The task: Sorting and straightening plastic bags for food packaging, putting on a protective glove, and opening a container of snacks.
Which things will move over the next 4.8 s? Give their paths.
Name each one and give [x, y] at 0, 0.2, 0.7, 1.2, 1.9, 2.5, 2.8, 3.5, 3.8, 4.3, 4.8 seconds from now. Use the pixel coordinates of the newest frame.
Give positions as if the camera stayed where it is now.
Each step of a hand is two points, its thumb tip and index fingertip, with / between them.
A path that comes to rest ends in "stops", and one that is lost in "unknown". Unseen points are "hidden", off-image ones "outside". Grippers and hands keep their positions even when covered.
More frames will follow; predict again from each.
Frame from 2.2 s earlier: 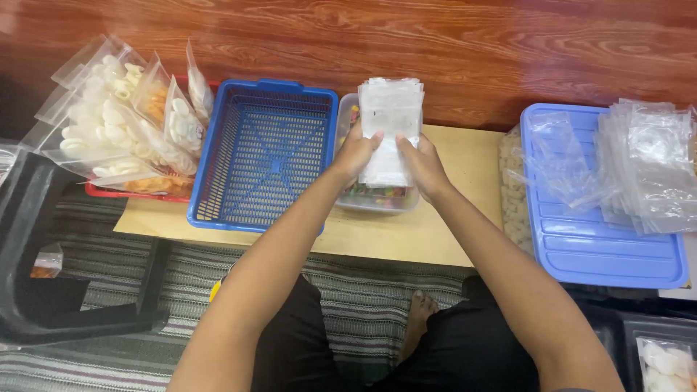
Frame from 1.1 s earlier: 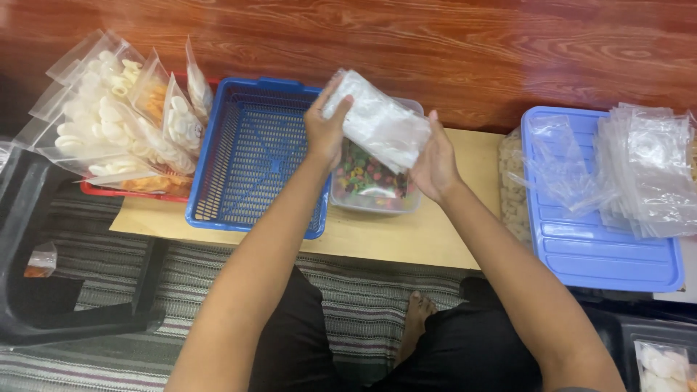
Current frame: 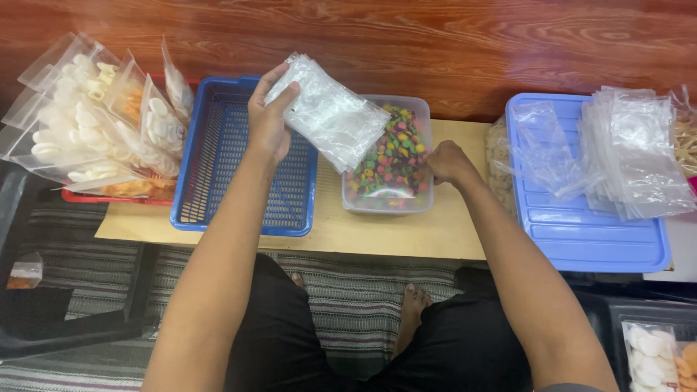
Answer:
stack of small plastic bags: [328, 112] [334, 120] [334, 128] [322, 125] [330, 139] [325, 155] [355, 162] [376, 154] [401, 147] [407, 154] [394, 158]
clear tub of colorful snacks: [388, 154] [388, 154] [397, 151] [393, 150] [369, 150] [368, 151] [372, 157] stops
blue mesh basket: [248, 157] [248, 157] [248, 157] [248, 157] [248, 157] [248, 157] [248, 157] [248, 157] [248, 157] [249, 158] [276, 152]
left hand: [299, 85]/[290, 66] [309, 89]/[300, 71] [312, 96]/[292, 69] [297, 94]/[277, 82] [309, 104]/[293, 88] [315, 113]/[307, 97] [346, 128]/[338, 110] [374, 121]/[365, 101] [341, 130]/[320, 103] [326, 159]/[312, 142] [354, 156]/[344, 131]
right hand: [430, 157]/[430, 169] [433, 158]/[432, 160] [440, 146]/[439, 152] [430, 143]/[431, 155] [410, 140]/[418, 140] [407, 169]/[411, 155] [418, 166]/[412, 150] [373, 155]/[379, 144] [405, 142]/[413, 138] [402, 158]/[424, 148] [393, 161]/[410, 154]

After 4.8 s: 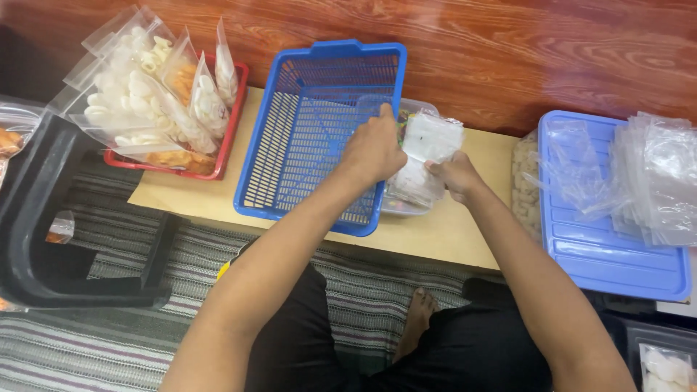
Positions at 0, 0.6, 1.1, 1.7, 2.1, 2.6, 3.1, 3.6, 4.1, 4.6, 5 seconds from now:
stack of small plastic bags: [426, 159] hidden hidden [371, 155] [368, 143] [354, 138] [304, 127] [293, 125] [289, 122] stops
clear tub of colorful snacks: [399, 156] [346, 147] [331, 140] [331, 140] [332, 138] [325, 137] [281, 131] stops
blue mesh basket: [321, 137] [381, 136] [407, 136] [490, 172] [446, 175] [429, 172] [385, 161] [377, 160] [377, 160] [378, 160] [384, 160]
left hand: [394, 150]/[387, 125] [457, 178]/[460, 152] [487, 179]/[483, 159] [371, 99]/[377, 71] [390, 159]/[371, 105] [379, 146]/[352, 100] [331, 134]/[301, 88] [321, 131]/[271, 86] [319, 131]/[264, 74] [326, 105]/[272, 58] [438, 148]/[444, 130]
right hand: [424, 162]/[440, 157] [454, 126]/[439, 144] [485, 120]/[475, 132] [573, 153]/[569, 138] [511, 144]/[525, 123] [482, 167]/[500, 137] [436, 153]/[448, 123] [424, 155]/[439, 120] [421, 155]/[430, 125] [430, 155]/[434, 128] [482, 163]/[483, 165]

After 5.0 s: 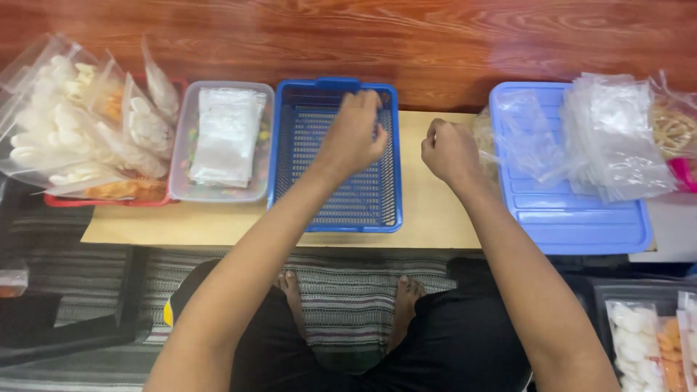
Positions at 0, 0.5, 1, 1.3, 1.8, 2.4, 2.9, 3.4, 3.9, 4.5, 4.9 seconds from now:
large snack container with blue lid: [568, 168] [567, 157] [552, 157] [509, 155] [473, 154] stops
clear disposable glove: [531, 147] [531, 147] [531, 147] [531, 147] [531, 147] [531, 147] [406, 128] [355, 126] [353, 125] [345, 166] [357, 185]
left hand: [379, 131]/[381, 111] [524, 180]/[504, 183] [504, 168]/[495, 170] [454, 160]/[443, 167] [413, 168]/[402, 176] [406, 162]/[398, 179] [390, 117]/[389, 114] [342, 98]/[332, 90] [353, 137]/[351, 105] [323, 132]/[321, 142] [351, 152]/[347, 162]
right hand: [431, 138]/[432, 139] [518, 136]/[541, 122] [492, 136]/[510, 132] [452, 133]/[474, 126] [405, 138]/[431, 131] [411, 133]/[434, 115] [436, 134]/[436, 115] [377, 148]/[374, 132] [377, 137]/[376, 129] [506, 87]/[567, 73] [412, 157]/[425, 109]

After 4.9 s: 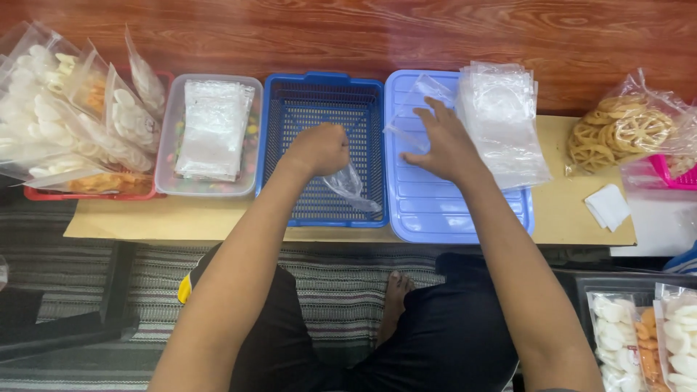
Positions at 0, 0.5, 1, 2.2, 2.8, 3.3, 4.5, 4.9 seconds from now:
stack of large clear plastic bags: [500, 125] [500, 125] [500, 125] [500, 125] [492, 126] [487, 122] [481, 133] [478, 132]
clear disposable glove: [347, 185] [342, 169] [341, 151] [337, 148] [426, 182] [460, 181] [431, 210] [427, 203]
single small clear zip bag: [419, 109] [406, 100] [373, 122] [577, 122] [555, 128] [542, 132] stops
left hand: [342, 153]/[338, 163] [360, 129]/[337, 125] [350, 123]/[336, 120] [344, 118]/[342, 119] [451, 132]/[421, 133] [475, 132]/[438, 126] [457, 149]/[441, 149] [450, 149]/[439, 155]
right hand: [402, 159]/[415, 112] [425, 118]/[418, 107] [401, 128]/[399, 110] [489, 101]/[549, 90] [503, 117]/[532, 122] [493, 120]/[515, 131] [481, 131]/[507, 133] [480, 132]/[495, 129]

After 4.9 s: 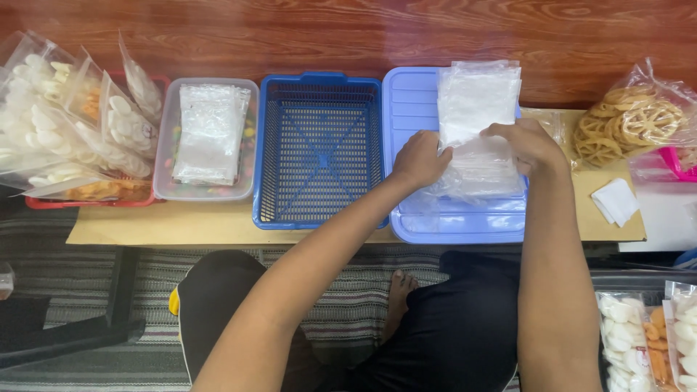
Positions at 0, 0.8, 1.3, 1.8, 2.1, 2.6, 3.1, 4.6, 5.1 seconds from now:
stack of large clear plastic bags: [478, 130] [335, 115] [269, 143] [261, 149] [265, 150] [265, 149] [265, 149] [260, 153] [234, 164]
clear disposable glove: [427, 204] [294, 192] [266, 213] [275, 206] [287, 203] [248, 208] [287, 200] [288, 200] [306, 132]
left hand: [449, 148]/[438, 154] [312, 161]/[304, 137] [307, 179]/[280, 165] [291, 155]/[259, 141] [299, 167]/[258, 133] [291, 165]/[263, 132] [299, 164]/[260, 124] [306, 151]/[297, 147] [289, 113]/[300, 80]
right hand: [479, 130]/[495, 127] [357, 123]/[371, 96] [285, 146]/[308, 117] [260, 128]/[293, 121] [275, 127]/[296, 125] [280, 149]/[292, 142] [282, 135]/[295, 144] [333, 171]/[329, 162] [362, 110]/[345, 134]

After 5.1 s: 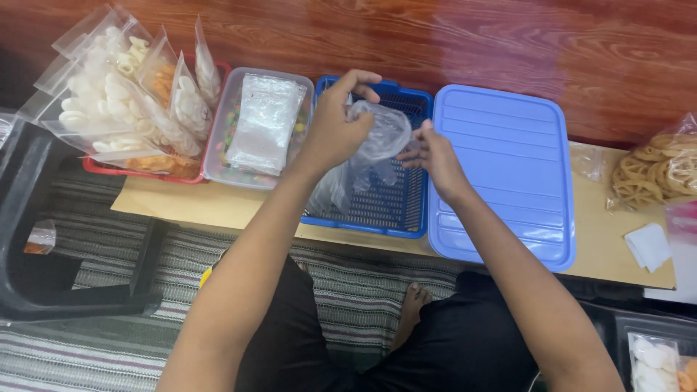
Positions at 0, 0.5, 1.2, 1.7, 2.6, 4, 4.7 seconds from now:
clear disposable glove: [378, 134] [401, 142] [396, 131] [397, 101] [414, 106] [430, 106] [463, 118]
left hand: [365, 114]/[382, 84] [384, 144]/[402, 118] [382, 130]/[388, 119] [429, 138]/[444, 129] [438, 163]/[477, 149] [450, 156]/[458, 145] [441, 187]/[446, 181]
right hand: [426, 120]/[402, 141] [417, 149]/[421, 140] [446, 127]/[440, 114] [419, 127]/[411, 111] [436, 115]/[431, 78] [466, 102]/[434, 76] [504, 100]/[480, 72]

